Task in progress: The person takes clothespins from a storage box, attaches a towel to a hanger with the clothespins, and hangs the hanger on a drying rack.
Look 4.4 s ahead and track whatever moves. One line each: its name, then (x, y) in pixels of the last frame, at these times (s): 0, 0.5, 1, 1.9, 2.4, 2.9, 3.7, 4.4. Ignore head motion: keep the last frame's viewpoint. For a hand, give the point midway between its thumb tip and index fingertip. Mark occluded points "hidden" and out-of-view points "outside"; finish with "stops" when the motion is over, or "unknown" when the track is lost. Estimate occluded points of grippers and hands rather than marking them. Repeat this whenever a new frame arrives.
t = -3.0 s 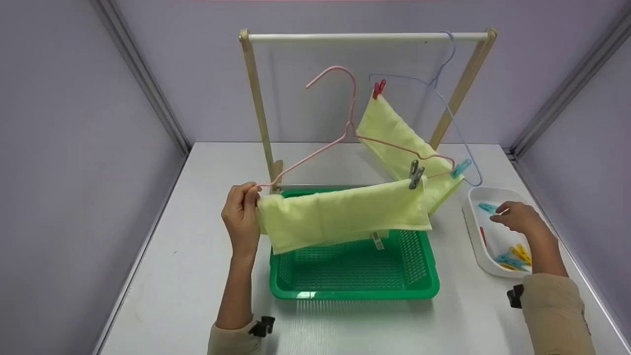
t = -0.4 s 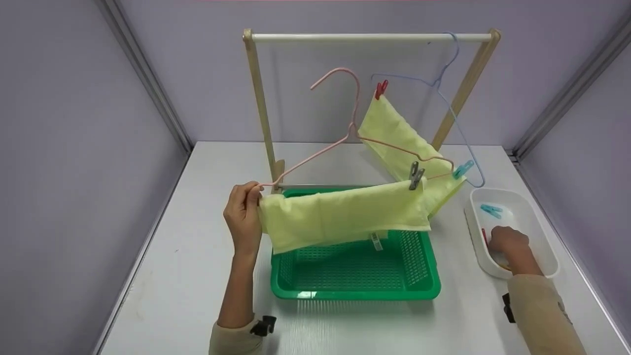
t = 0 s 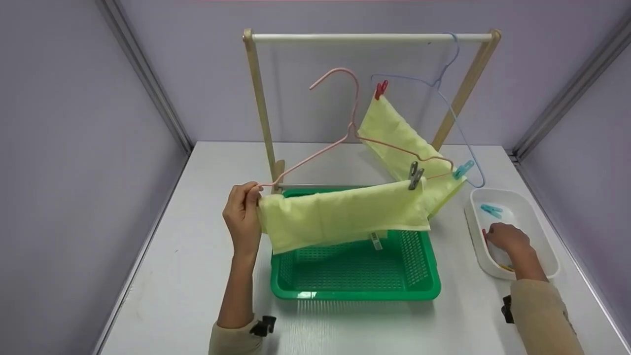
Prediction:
blue clothespin: hidden (492, 237) (497, 234) (493, 229) (494, 221) (493, 207) (486, 196) hidden
right hand: (488, 237) (490, 233) (501, 222) (495, 214) (494, 209) (493, 198) (487, 191) unknown

